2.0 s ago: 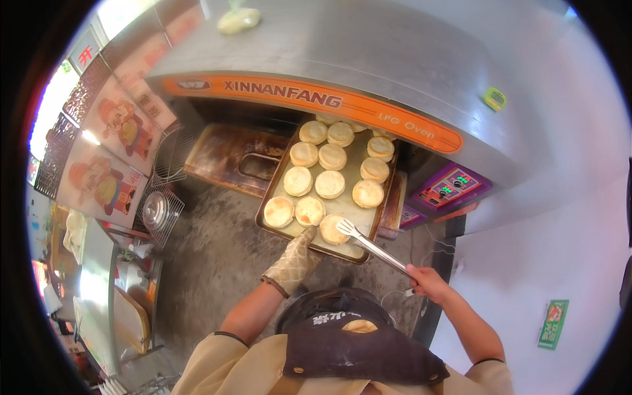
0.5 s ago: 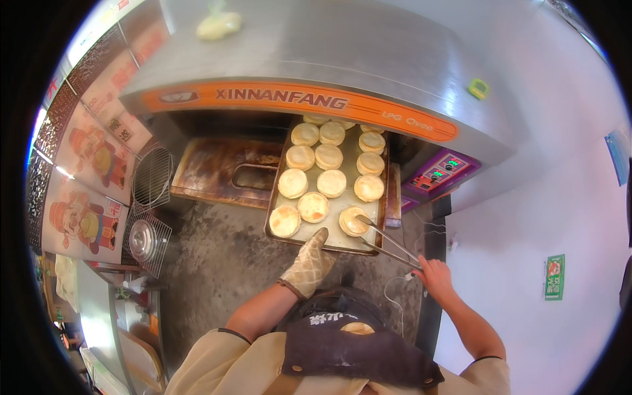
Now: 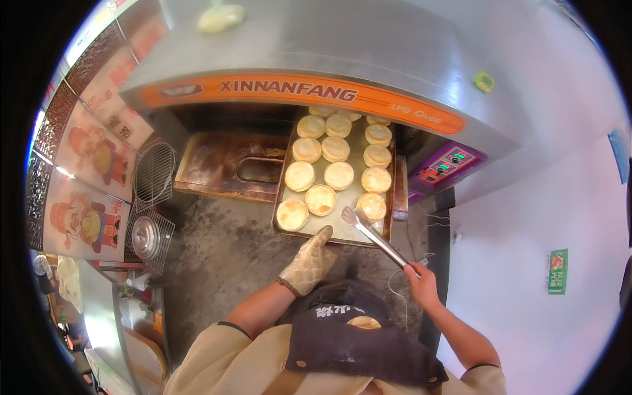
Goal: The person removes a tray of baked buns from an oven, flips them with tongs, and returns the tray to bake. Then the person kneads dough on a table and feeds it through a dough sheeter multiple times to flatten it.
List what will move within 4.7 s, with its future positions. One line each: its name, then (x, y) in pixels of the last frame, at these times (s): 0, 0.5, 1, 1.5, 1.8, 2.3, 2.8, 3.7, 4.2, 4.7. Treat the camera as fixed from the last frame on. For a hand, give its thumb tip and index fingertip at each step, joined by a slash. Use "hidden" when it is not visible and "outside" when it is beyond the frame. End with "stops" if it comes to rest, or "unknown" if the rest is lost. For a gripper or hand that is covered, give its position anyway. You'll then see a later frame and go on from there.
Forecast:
metal baking tray: (338, 172) (341, 174) (340, 174) (338, 174) (336, 172) (338, 172) (339, 171) (345, 177) (348, 180) (342, 185)
metal tongs: (377, 240) (348, 211) (376, 225) (350, 244) (342, 233) (338, 227) (356, 224) (364, 245) (355, 260) (352, 300)
round golden bun: (371, 206) (371, 206) (371, 206) (371, 206) (371, 206) (371, 206) (371, 206) (375, 208) (374, 196) (369, 189)
round golden bun: (320, 199) (319, 196) (334, 209) (338, 206) (338, 206) (338, 206) (338, 206) (345, 204) (343, 192) (340, 184)
round golden bun: (292, 214) (292, 214) (292, 214) (292, 214) (298, 212) (302, 209) (306, 202) (316, 201) (318, 194) (315, 189)
left hand: (336, 240)/(340, 228) (282, 217)/(287, 209) (286, 213)/(296, 208) (292, 214)/(302, 209) (285, 214)/(296, 210) (283, 219)/(294, 213) (295, 217)/(301, 215) (310, 226)/(322, 228) (313, 219)/(321, 223) (310, 216)/(309, 217)
right hand: (406, 269)/(409, 267) (379, 225)/(382, 234) (406, 256)/(410, 239) (385, 263)/(384, 268) (375, 257)/(377, 271) (363, 256)/(369, 242) (375, 253)/(383, 237) (371, 286)/(386, 275) (345, 295)/(359, 294) (328, 328)/(326, 320)

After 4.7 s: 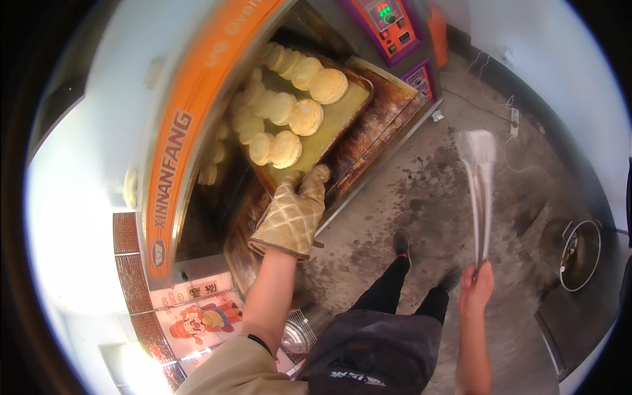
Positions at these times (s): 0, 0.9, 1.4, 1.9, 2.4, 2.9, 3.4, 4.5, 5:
metal baking tray: (291, 114) (272, 95) (267, 100) hidden hidden hidden hidden hidden hidden
metal tongs: (480, 202) (463, 250) (469, 247) (493, 267) (536, 244) (521, 219) (473, 161) (433, 347) (440, 315)
round golden bun: (329, 86) (287, 66) (284, 66) hidden hidden hidden hidden hidden hidden
round golden bun: (306, 118) (269, 93) (266, 92) hidden hidden hidden hidden hidden hidden
round golden bun: (284, 149) (255, 121) (250, 120) hidden hidden hidden hidden hidden hidden
steel oven door with window: (331, 168) (331, 168) (331, 168) (331, 168) (339, 191) (304, 192) (284, 169) stops
left hand: (309, 173)/(315, 176) (273, 139)/(266, 137) (276, 140)/(260, 136) (350, 283)/(364, 273) (321, 243)/(324, 234) (268, 233)/(274, 234) (265, 224)/(284, 203) (440, 335)/(450, 331) (450, 301)/(457, 298)
right hand: (486, 263)/(477, 255) (441, 285)/(435, 282) (448, 287)/(442, 284) (460, 317)/(461, 312) (503, 289)/(510, 289) (506, 269)/(512, 267) (490, 198)/(495, 187) outside outside

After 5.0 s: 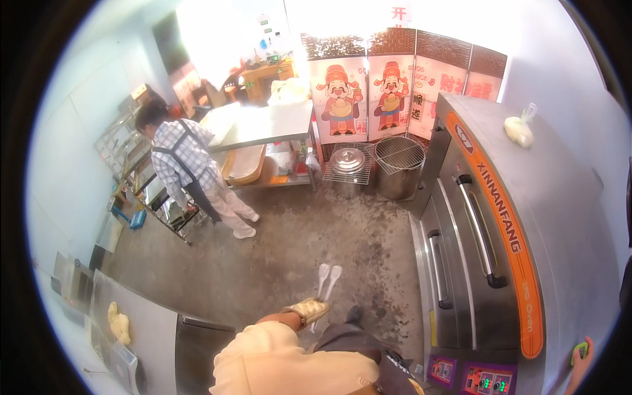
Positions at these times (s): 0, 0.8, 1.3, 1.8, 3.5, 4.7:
metal tongs: (323, 294) (325, 287) (347, 282) (342, 290) (351, 224) (300, 174)
left hand: (329, 306)/(324, 309) (333, 304)/(327, 309) (350, 292)/(342, 297) (343, 305)/(334, 307) (297, 229)/(303, 233) (250, 212)/(245, 219)

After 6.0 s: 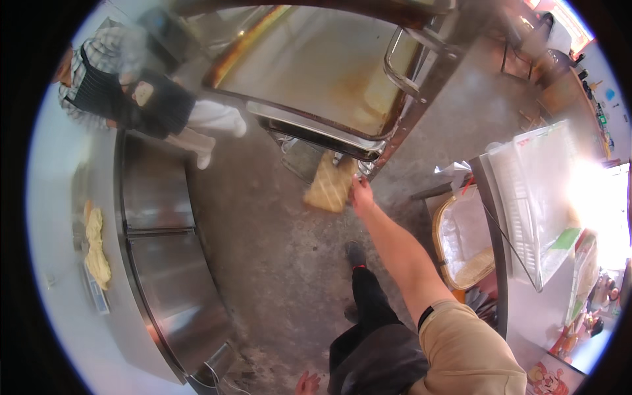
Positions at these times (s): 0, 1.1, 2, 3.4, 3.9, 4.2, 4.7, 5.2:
smaller piece of dough: (94, 225) (94, 225) (103, 215) (109, 135) (103, 132) (105, 132) stops
left hand: (308, 370)/(305, 364) (247, 345)/(252, 342) (131, 270)/(131, 270) (106, 221)/(106, 227) (104, 229)/(102, 232) (102, 218)/(99, 228) (107, 147)/(106, 156) (108, 141)/(103, 159)
right hand: (351, 178)/(351, 177) (282, 258)/(287, 252) (111, 229)/(100, 216) (111, 143)/(105, 139) (109, 155)/(105, 155) (107, 160)/(103, 161) (107, 146)/(104, 145) (105, 148)/(102, 150)

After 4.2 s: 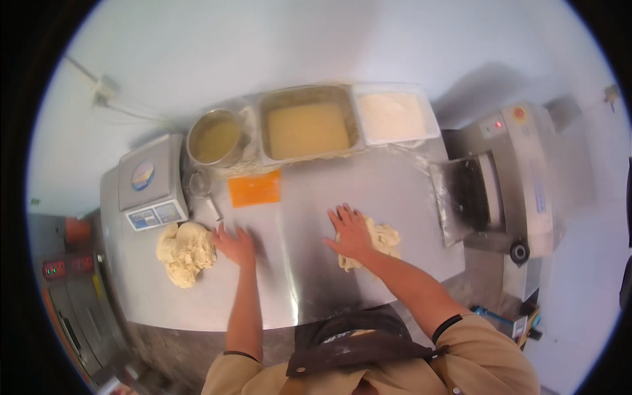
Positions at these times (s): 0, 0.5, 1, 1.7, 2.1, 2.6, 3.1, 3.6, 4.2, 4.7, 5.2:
smaller piece of dough: (373, 245) (363, 251) (360, 248) (362, 248) (363, 247) (365, 248) (363, 252) (362, 254) (361, 256) (361, 249) (359, 250)
left hand: (238, 230)/(223, 222) (349, 240)/(337, 227) (358, 241)/(331, 229) (357, 228)/(340, 221) (358, 216)/(348, 215) (347, 220)/(340, 221) (342, 227)/(335, 224) (339, 234)/(333, 230) (353, 224)/(343, 221) (351, 219)/(342, 220) (349, 220)/(340, 218)
right hand: (327, 240)/(333, 213) (352, 238)/(360, 216) (350, 231)/(353, 207) (364, 242)/(375, 223) (366, 235)/(374, 219) (355, 207)/(366, 189) (353, 219)/(357, 194) (349, 226)/(363, 207) (358, 240)/(371, 216) (353, 272)/(365, 245) (429, 219)/(427, 210)

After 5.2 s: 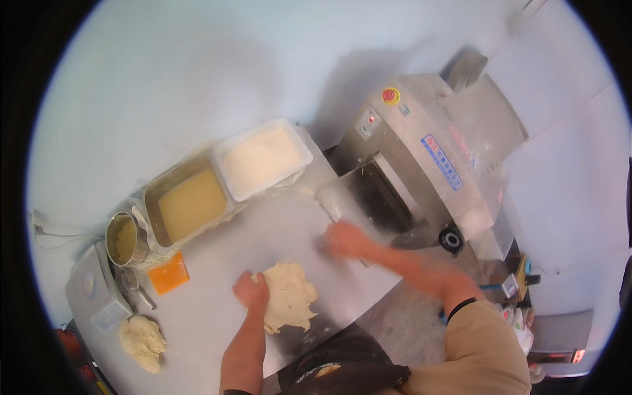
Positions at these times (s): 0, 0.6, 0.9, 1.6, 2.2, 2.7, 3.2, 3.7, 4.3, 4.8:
smaller piece of dough: (287, 296) (279, 302) (277, 295) (329, 261) (527, 124) (487, 120) (466, 133) (455, 159) (432, 201) (434, 221)
left hand: (260, 274)/(252, 275) (252, 279)/(245, 279) (256, 275)/(249, 280) (343, 268)/(313, 242) (410, 175)/(397, 153) (354, 238)/(349, 238) (365, 207)/(363, 209) (381, 190)/(382, 189) (355, 214)/(346, 212) (334, 245)/(325, 241)
right hand: (335, 245)/(330, 237) (359, 142)/(359, 133) (312, 274)/(305, 254) (360, 290)/(349, 268) (543, 107)/(528, 102) (492, 103)/(491, 101) (507, 150)/(510, 141) (472, 243)/(474, 235) (434, 286)/(432, 285) (409, 281)/(406, 279)

